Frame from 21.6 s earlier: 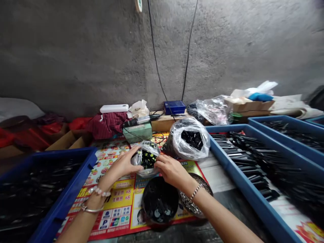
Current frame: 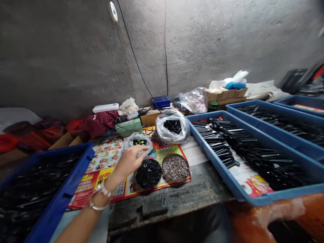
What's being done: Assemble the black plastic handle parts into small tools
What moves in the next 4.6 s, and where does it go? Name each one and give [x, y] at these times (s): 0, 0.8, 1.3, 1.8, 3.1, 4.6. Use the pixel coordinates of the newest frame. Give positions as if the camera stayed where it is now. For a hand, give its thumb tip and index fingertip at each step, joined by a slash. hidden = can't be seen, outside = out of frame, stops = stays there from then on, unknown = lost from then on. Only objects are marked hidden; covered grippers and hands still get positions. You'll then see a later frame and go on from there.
left hand: [147, 153]/[151, 152] [161, 136]/[167, 131] [165, 138]/[171, 137] [169, 136]/[175, 135] [170, 133]/[175, 131] [200, 215]/[199, 221]

